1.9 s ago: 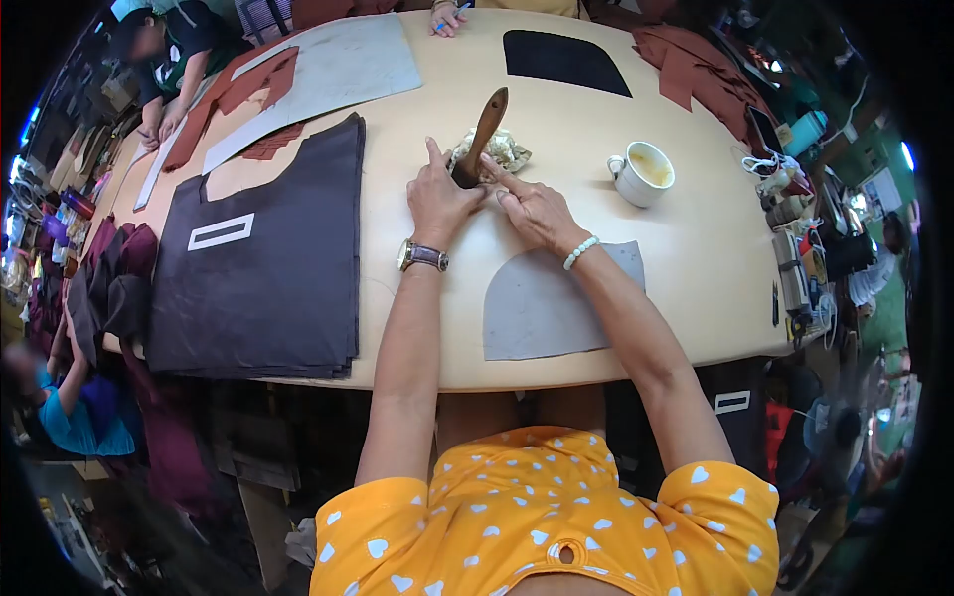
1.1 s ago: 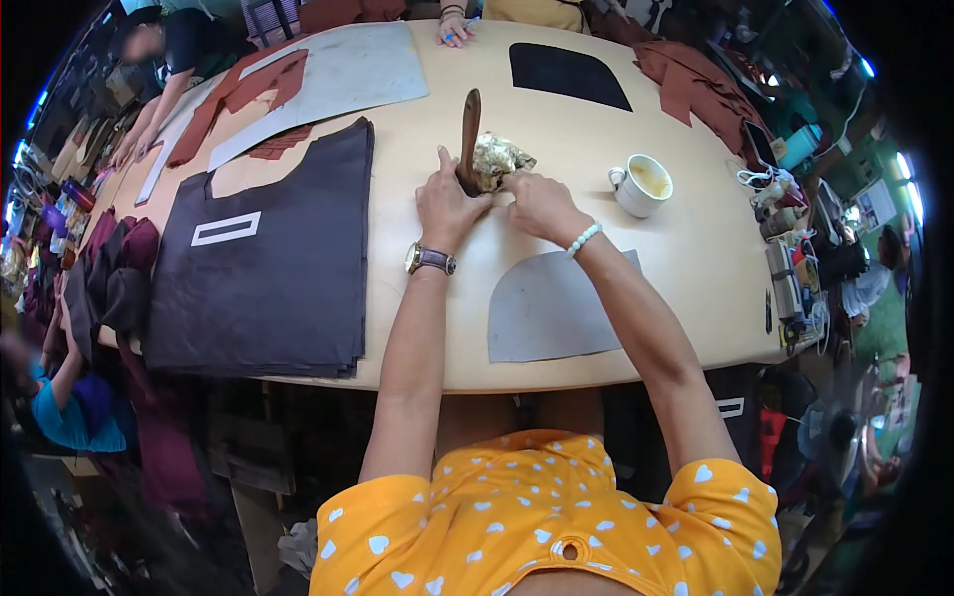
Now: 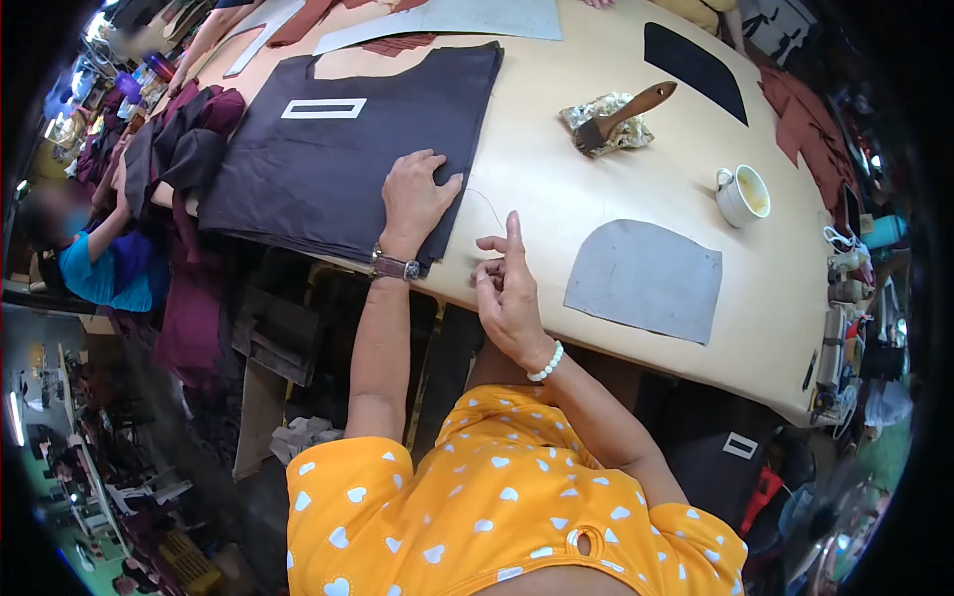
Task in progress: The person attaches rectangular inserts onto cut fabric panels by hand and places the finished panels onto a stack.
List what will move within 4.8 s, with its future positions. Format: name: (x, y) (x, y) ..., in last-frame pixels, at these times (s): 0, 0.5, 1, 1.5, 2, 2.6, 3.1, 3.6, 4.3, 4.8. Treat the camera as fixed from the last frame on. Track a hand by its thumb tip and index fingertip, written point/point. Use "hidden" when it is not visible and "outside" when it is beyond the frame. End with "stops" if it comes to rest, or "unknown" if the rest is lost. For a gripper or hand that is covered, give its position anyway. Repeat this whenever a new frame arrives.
dark fabric panel with white rectangular frame: (340, 153) (341, 153) (336, 150) (341, 174) (540, 273) (620, 309) (636, 306) stops
left hand: (456, 176)/(439, 159) (458, 174)/(441, 161) (438, 167)/(432, 153) (462, 234)/(470, 217) (672, 397)/(687, 364) (599, 309)/(599, 269) stops
right hand: (485, 274)/(514, 213) (485, 276)/(504, 218) (485, 277)/(500, 222) (475, 205)/(539, 155) (698, 269)/(732, 236) (751, 289)/(780, 261) (757, 238)/(783, 218) (741, 177)/(757, 187) (721, 313)/(707, 279) (692, 329)/(693, 291)

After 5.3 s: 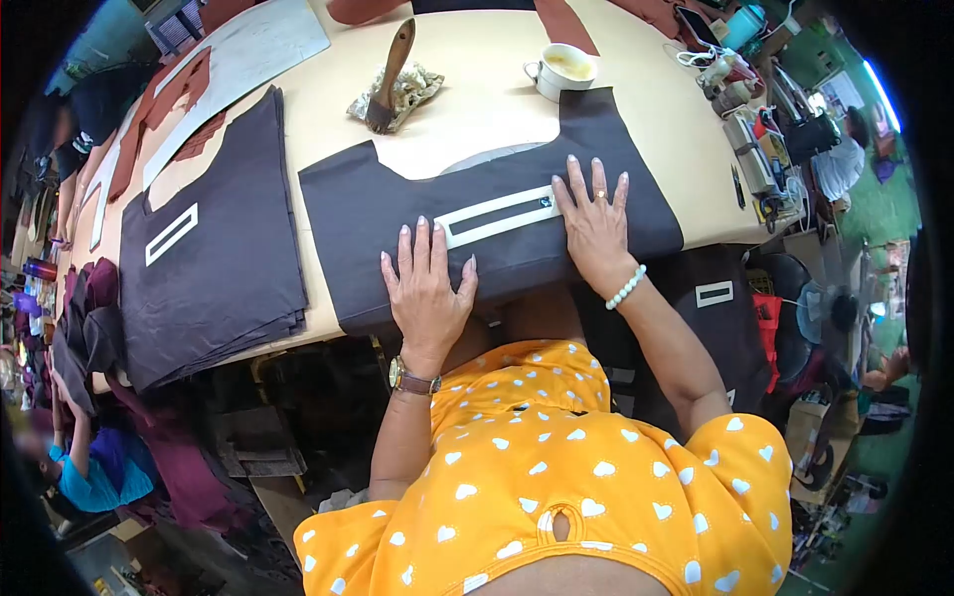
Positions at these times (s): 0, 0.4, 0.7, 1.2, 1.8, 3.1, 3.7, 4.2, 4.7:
dark fabric panel with white rectangular frame: (501, 238) (501, 238) (501, 238) (501, 238) (506, 239) (712, 456) (704, 378) (703, 367) (720, 366)
left hand: (465, 262)/(436, 227) (405, 268)/(373, 233) (384, 275)/(360, 241) (384, 275)/(364, 243) (357, 245)/(322, 249) (684, 414)/(709, 398) (645, 364)/(666, 330) (645, 352)/(663, 316) (644, 338)/(651, 294)
right hand: (574, 216)/(560, 178) (562, 228)/(539, 185) (518, 241)/(497, 198) (460, 260)/(434, 219) (638, 171)/(661, 149) (781, 456)/(798, 447) (769, 327)/(786, 318) (765, 313)/(781, 307) (760, 282)/(784, 278)

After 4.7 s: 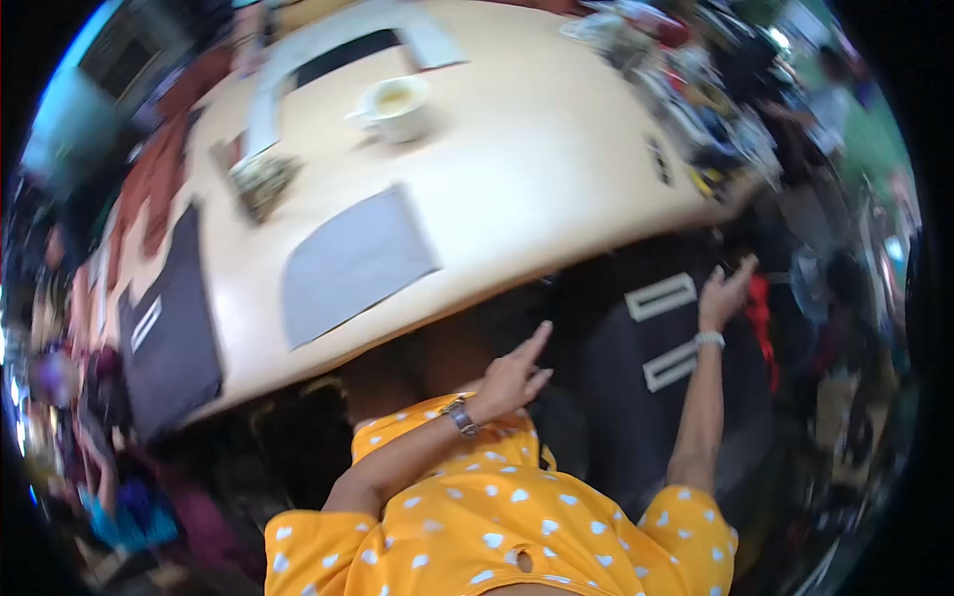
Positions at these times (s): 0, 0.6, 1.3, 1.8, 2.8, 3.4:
dark fabric panel with white rectangular frame: (168, 340) (168, 340) (166, 342) (169, 342) (203, 348) (194, 353)
left hand: (546, 374)/(544, 322) (222, 344)/(213, 332) (201, 312)/(198, 310) (190, 316)/(193, 313) (209, 332)/(198, 327) (146, 351)/(144, 355)
right hand: (722, 268)/(754, 255) (312, 326)/(289, 282) (300, 333)/(276, 299) (299, 333)/(277, 300) (248, 275)/(245, 224) (245, 278)/(249, 223)

